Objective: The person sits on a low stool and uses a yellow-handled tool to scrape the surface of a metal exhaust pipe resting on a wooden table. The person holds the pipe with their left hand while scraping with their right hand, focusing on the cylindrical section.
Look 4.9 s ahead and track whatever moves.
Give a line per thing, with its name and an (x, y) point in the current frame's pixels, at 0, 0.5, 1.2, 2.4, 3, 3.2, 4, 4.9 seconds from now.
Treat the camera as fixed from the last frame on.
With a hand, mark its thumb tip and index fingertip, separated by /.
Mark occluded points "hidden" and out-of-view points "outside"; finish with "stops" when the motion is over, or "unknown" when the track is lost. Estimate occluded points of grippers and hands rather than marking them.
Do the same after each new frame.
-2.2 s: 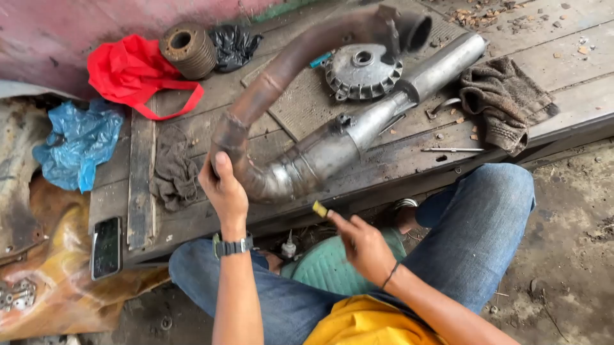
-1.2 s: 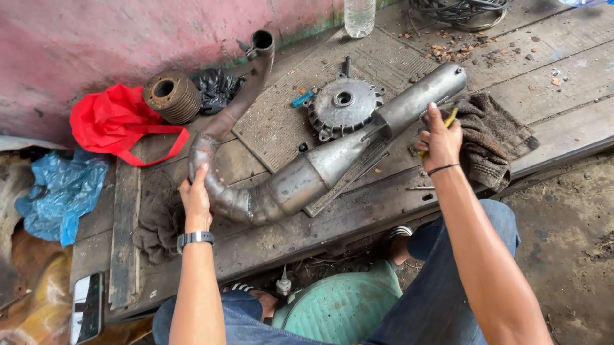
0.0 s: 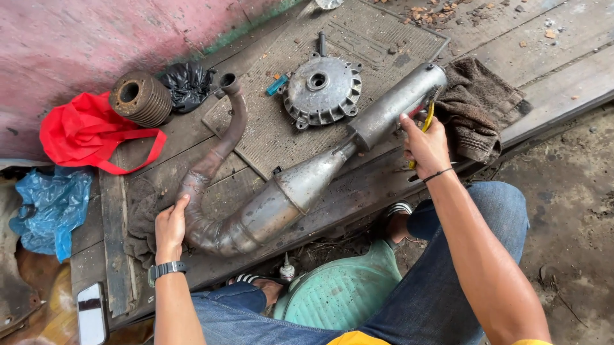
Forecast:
curved metal exhaust pipe: (286, 196) (283, 200) (294, 189) (294, 188) (295, 189) (293, 189) (270, 209) (224, 237)
small yellow-handled brush tool: (427, 122) (382, 146) (345, 177) (349, 158) (359, 151) (364, 148) (472, 119) (411, 152)
left hand: (191, 195)/(189, 204) (279, 214)/(252, 189) (313, 212)/(270, 173) (311, 214)/(270, 172) (312, 213)/(271, 172) (312, 214)/(271, 173) (286, 233)/(253, 187) (275, 229)/(249, 198)
right hand: (403, 115)/(412, 118) (384, 161)/(381, 146) (352, 187)/(350, 200) (355, 166)/(361, 181) (365, 160)/(359, 166) (369, 157)/(368, 167) (469, 130)/(465, 123) (414, 169)/(414, 145)

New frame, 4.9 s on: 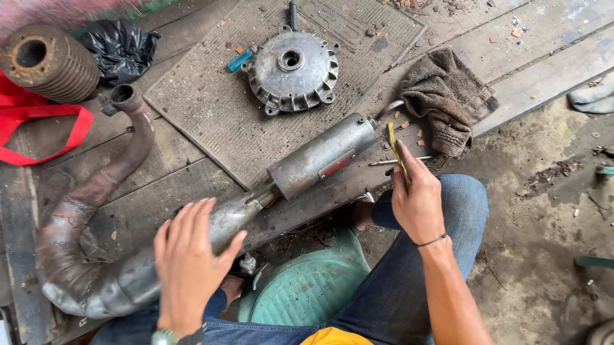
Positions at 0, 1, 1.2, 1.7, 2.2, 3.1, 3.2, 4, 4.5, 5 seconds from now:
small yellow-handled brush tool: (395, 149) (300, 188) (300, 184) (279, 193) (286, 180) (310, 213) (309, 205) (302, 199) (303, 207) (296, 187)
left hand: (246, 235)/(212, 199) (275, 210)/(253, 187) (276, 212)/(256, 190) (281, 209)/(257, 191) (292, 209)/(256, 192) stops
right hand: (398, 168)/(399, 142) (330, 223)/(309, 188) (332, 225)/(309, 184) (310, 224)/(286, 196) (322, 220)/(294, 184) (322, 227)/(315, 214) (319, 220)/(311, 222) (311, 209)/(307, 232) (312, 216)/(311, 239) (305, 199)/(306, 220)

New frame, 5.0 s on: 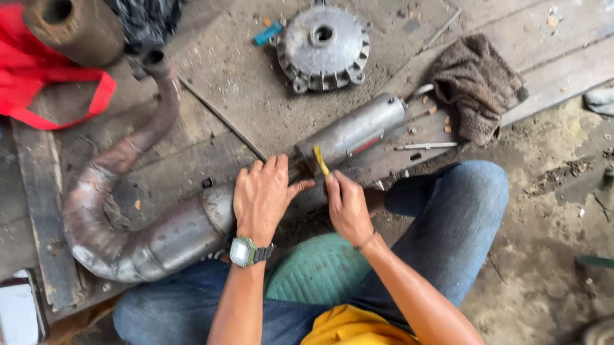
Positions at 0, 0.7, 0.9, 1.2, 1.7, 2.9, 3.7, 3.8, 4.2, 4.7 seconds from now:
small yellow-handled brush tool: (322, 165) (327, 181) (326, 161) (326, 163) (329, 181) (336, 174) (328, 182) (322, 169) (319, 167) (323, 188)
right hand: (331, 177)/(330, 198) (334, 194)/(332, 215) (337, 174)/(332, 197) (337, 175)/(333, 199) (336, 194)/(337, 214) (352, 210)/(338, 175) (342, 212)/(328, 183) (337, 200)/(322, 171) (331, 199)/(318, 171) (333, 215)/(321, 192)

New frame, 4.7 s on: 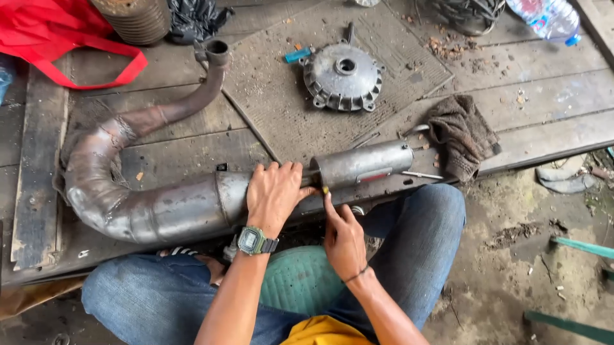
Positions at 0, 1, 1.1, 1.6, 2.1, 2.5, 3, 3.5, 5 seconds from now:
small yellow-handled brush tool: (326, 193) (330, 186) (331, 186) (331, 178) (331, 187) (330, 170) (331, 179) (326, 161) (335, 159)
right hand: (331, 219)/(325, 195) (333, 213)/(328, 187) (335, 214)/(330, 187) (337, 206)/(331, 179) (337, 214)/(330, 188) (338, 199)/(330, 173) (341, 211)/(331, 181) (341, 189)/(327, 163) (348, 189)/(337, 162)

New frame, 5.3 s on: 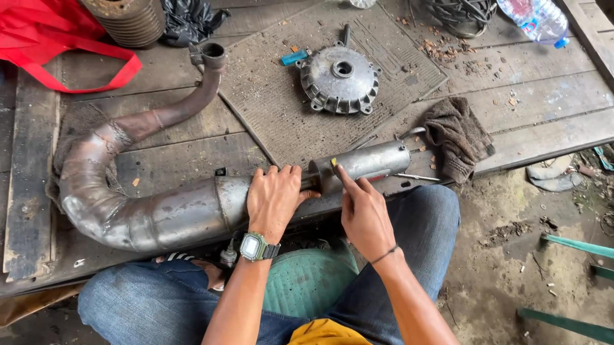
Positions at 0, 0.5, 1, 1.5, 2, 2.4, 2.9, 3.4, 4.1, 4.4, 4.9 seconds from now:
small yellow-handled brush tool: (335, 164) (337, 173) (330, 176) (322, 163) (317, 158) (319, 158) (320, 152) (326, 170) (314, 161) (320, 163) (328, 175)
right hand: (350, 195)/(339, 165) (346, 201)/(338, 181) (347, 207)/(333, 183) (342, 186)/(327, 182) (341, 183)/(328, 179) (343, 177)/(329, 176) (337, 171)/(327, 172) (347, 190)/(338, 192) (336, 183)/(324, 182) (336, 193)/(323, 177) (346, 206)/(332, 179)

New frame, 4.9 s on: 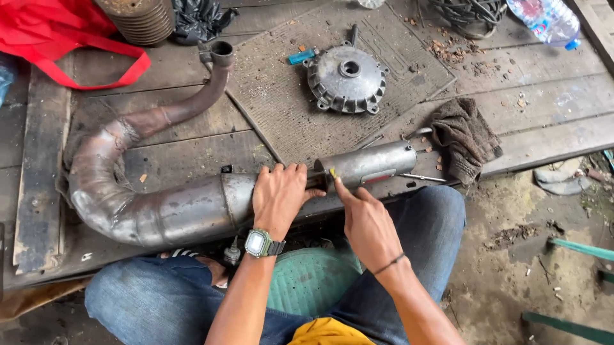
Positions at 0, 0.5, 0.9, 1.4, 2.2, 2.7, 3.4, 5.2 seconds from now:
small yellow-handled brush tool: (334, 174) (334, 169) (343, 172) (344, 191) (345, 173) (343, 188) (355, 179) (354, 152)
left hand: (325, 196)/(299, 176) (314, 196)/(300, 175) (322, 195)/(301, 176) (324, 193)/(302, 174) (324, 195)/(301, 174) (324, 195)/(302, 175) (326, 194)/(301, 176) (510, 197)/(491, 188)
right hand: (351, 205)/(338, 178) (347, 204)/(336, 173) (353, 204)/(344, 177) (349, 219)/(341, 195) (351, 202)/(347, 179) (350, 218)/(343, 195) (363, 211)/(352, 191) (363, 182)/(356, 160)

